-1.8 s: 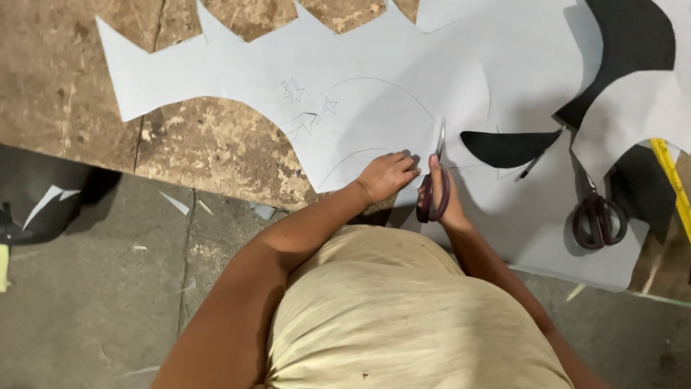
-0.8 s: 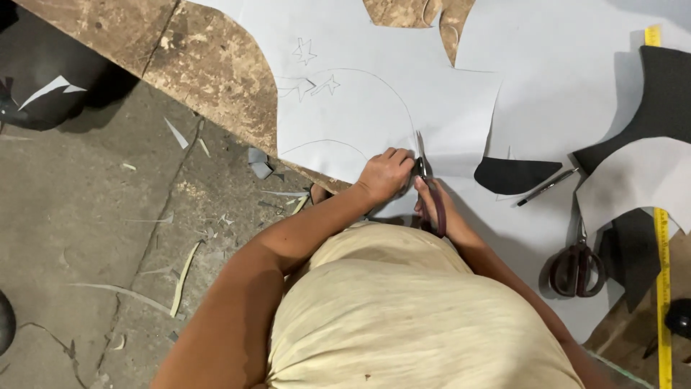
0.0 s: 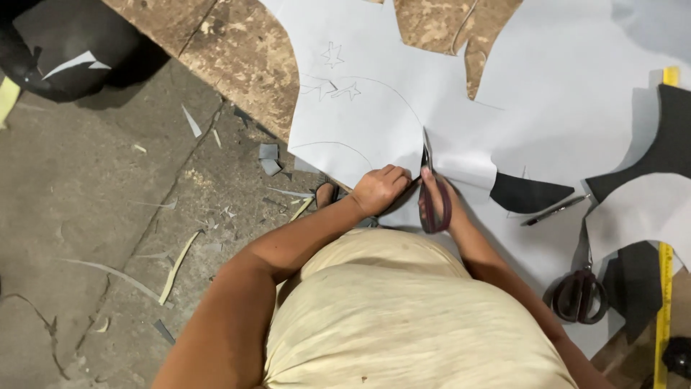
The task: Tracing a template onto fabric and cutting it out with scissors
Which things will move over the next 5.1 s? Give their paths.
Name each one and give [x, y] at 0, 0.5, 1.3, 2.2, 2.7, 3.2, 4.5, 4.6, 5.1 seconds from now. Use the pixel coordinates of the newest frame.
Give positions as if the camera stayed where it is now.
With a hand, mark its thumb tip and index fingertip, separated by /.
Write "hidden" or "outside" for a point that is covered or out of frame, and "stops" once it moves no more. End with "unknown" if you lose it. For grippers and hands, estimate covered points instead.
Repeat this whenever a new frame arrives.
maroon-handled scissors: [432, 184] [431, 165] [431, 140] [419, 97] [399, 77] [378, 57] [331, 72] [327, 77] [577, 102]
long spiky gray-and-black fabric piece: [340, 32] [336, 39] [332, 37] [317, 33] stops
left hand: [410, 178]/[403, 184] [400, 187]/[395, 191] [394, 187]/[410, 165] [393, 185]/[410, 164] [395, 186]/[412, 166] [391, 184]/[411, 164] [401, 189]/[415, 169] [394, 189]/[416, 169] [424, 94]/[427, 87]
right hand: [426, 166]/[419, 187] [417, 150]/[419, 169] [415, 136]/[422, 149] [403, 105]/[407, 104] [388, 90]/[392, 92] [370, 76]/[370, 76] [325, 97]/[333, 89] [323, 102]/[330, 96] [576, 95]/[557, 96]

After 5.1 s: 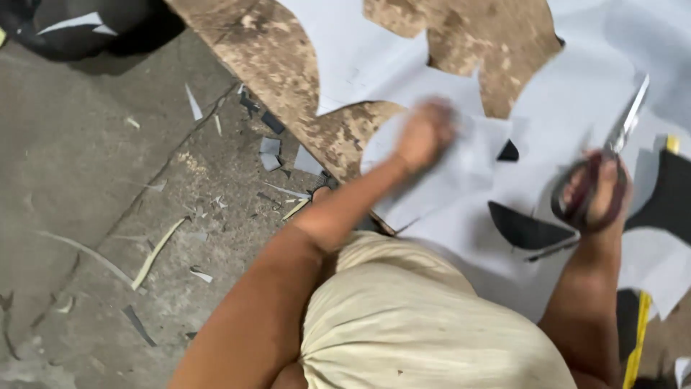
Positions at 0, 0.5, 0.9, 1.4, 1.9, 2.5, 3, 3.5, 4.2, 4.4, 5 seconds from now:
maroon-handled scissors: [605, 164] [524, 225] [442, 219] [438, 220] [439, 221] [481, 258] [492, 260] [490, 256] [489, 251] [489, 251] [498, 241]
gray curved fabric panel with pen marks: [421, 162] [440, 152] [410, 132] [412, 136] [405, 126] [416, 93] [427, 98] [439, 105] [459, 108] [452, 106] [464, 99]
left hand: [456, 128]/[459, 122] [400, 140]/[387, 123] [380, 140]/[377, 121] [401, 139]/[392, 116] [376, 155]/[374, 133] [399, 133]/[372, 76] [410, 149]/[385, 92] [412, 156]/[387, 101] [424, 175]/[406, 120] [425, 176]/[406, 127] [444, 191]/[426, 151]
right hand: [606, 159]/[585, 154] [516, 217]/[507, 209] [425, 216]/[424, 215] [418, 215]/[423, 221] [419, 217]/[421, 219] [458, 270]/[442, 241] [470, 286]/[456, 233] [468, 279]/[458, 231] [455, 268]/[452, 216] [459, 260]/[450, 237] [463, 253]/[458, 201]

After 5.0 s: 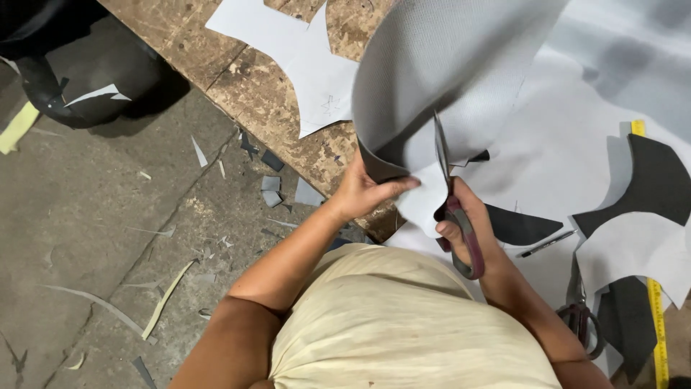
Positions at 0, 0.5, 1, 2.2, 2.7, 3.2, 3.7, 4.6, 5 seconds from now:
maroon-handled scissors: [453, 205] [473, 210] [478, 201] [483, 163] [498, 140] [512, 216] [514, 275] stops
gray curved fabric panel with pen marks: [416, 97] [433, 109] [433, 113] [448, 117] [450, 120] [431, 138] [517, 227] [558, 297] [573, 288]
left hand: [413, 181]/[392, 146] [382, 135]/[351, 97] [411, 166]/[367, 105] [426, 191]/[395, 131] [425, 190]/[406, 134] [419, 174]/[401, 126] [502, 275]/[482, 224] [536, 242]/[515, 235] [564, 278]/[563, 273]
right hand: [433, 230]/[428, 188] [444, 230]/[445, 168] [458, 218]/[452, 164] [459, 154]/[469, 128] [482, 134]/[500, 108] [498, 201]/[508, 208] [573, 254]/[604, 269] [606, 351]/[602, 309] [576, 329]/[576, 306]

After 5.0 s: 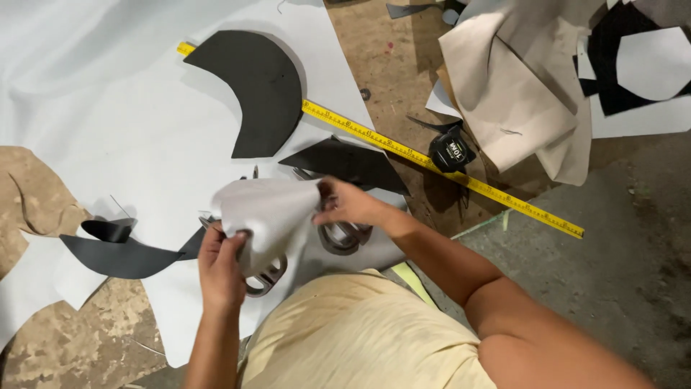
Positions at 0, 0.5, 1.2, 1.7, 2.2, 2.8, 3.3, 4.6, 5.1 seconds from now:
maroon-handled scissors: [254, 265] [254, 265] [254, 265] [254, 265] [242, 256] [242, 250] [266, 241] [266, 196] [285, 199]
long spiky gray-and-black fabric piece: [27, 281] [27, 281] [27, 281] [27, 281] [27, 281] [18, 303] [122, 249] [140, 239] [139, 232]
gray curved fabric panel with pen marks: [268, 218] [282, 219] [413, 109] hidden hidden hidden hidden hidden hidden
left hand: [239, 234]/[234, 231] [244, 236]/[227, 222] [254, 238]/[217, 211] [225, 261]/[209, 245] [130, 269]/[96, 246] outside [171, 255]/[156, 224] [187, 236]/[172, 213] [195, 215]/[179, 202]
right hand: [316, 230]/[309, 208] [318, 217]/[307, 189] [432, 115]/[437, 101] [494, 80]/[504, 66] [278, 259]/[277, 237] [267, 262]/[277, 240] [282, 231]/[288, 241] [281, 199]/[295, 187] [303, 204]/[311, 197]

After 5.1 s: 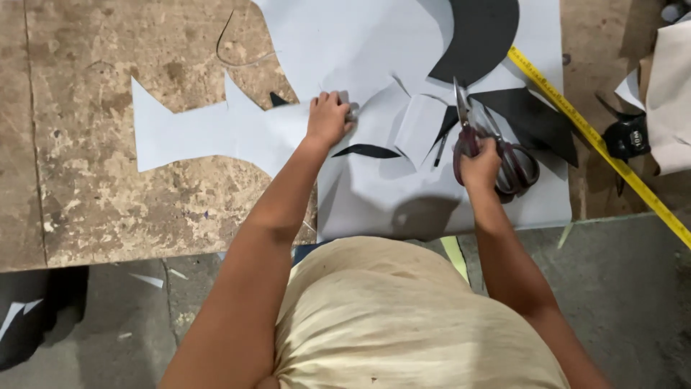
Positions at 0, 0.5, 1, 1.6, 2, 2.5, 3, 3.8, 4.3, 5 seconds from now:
maroon-handled scissors: [469, 136] [450, 148] [436, 171] [371, 175] [342, 160] [331, 143] [321, 121] [338, 75] [408, 144] [415, 199]
long spiky gray-and-black fabric piece: [265, 132] [260, 98] [250, 105] [246, 99] [244, 112] [244, 117] [234, 114] [220, 127] [211, 130] [211, 130]
gray rectangular fabric scrap: hidden hidden hidden hidden hidden hidden hidden [327, 104] [327, 104] [309, 162]
left hand: [353, 128]/[345, 111] [256, 98]/[219, 60] [353, 162]/[335, 133] [298, 110]/[299, 116] [309, 124]/[310, 128] [315, 126]/[315, 132] [305, 122]/[308, 128] [190, 120]/[202, 123] [328, 151]/[321, 155] [251, 174]/[256, 180]
right hand: [466, 149]/[476, 145] [437, 154]/[452, 152] [421, 174]/[439, 170] [359, 160]/[360, 172] [324, 143]/[334, 162] [315, 128]/[323, 150] [304, 108]/[315, 126] [320, 70]/[338, 78] [395, 145]/[415, 137] [401, 199]/[406, 199]

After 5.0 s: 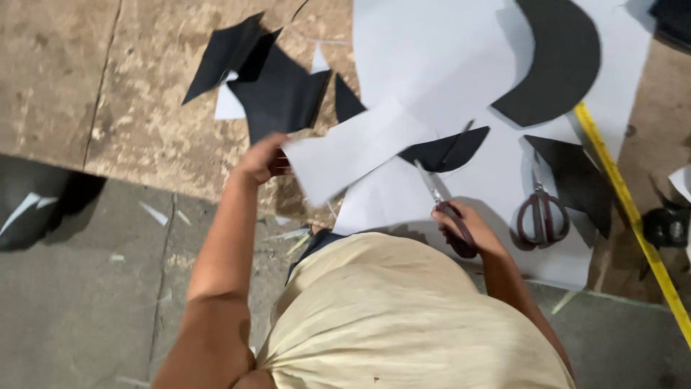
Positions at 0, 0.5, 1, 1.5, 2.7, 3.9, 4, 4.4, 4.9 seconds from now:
maroon-handled scissors: [448, 214] [403, 220] [389, 210] [380, 198] [390, 194] [568, 180] [574, 205] [630, 256] outside
gray rectangular fabric scrap: [356, 149] [351, 158] [359, 161] [361, 163] [391, 151] [399, 153] [393, 160] [382, 157] [373, 154]
small gray fabric scrap: hidden hidden hidden hidden [342, 193] [538, 154] [543, 178] [598, 233] hidden
left hand: [299, 143]/[300, 150] [333, 185]/[315, 184] [340, 201]/[322, 189] [336, 204]/[319, 189] [322, 211]/[330, 188] [365, 162]/[350, 139] [365, 166]/[356, 133] [357, 164]/[350, 151] [346, 154]/[335, 144]
right hand: [433, 211]/[437, 212] [385, 214]/[393, 230] [376, 198]/[374, 215] [366, 190]/[368, 205] [387, 203]/[374, 184] [546, 175]/[562, 170] [552, 195]/[550, 203] [622, 251]/[627, 253] outside

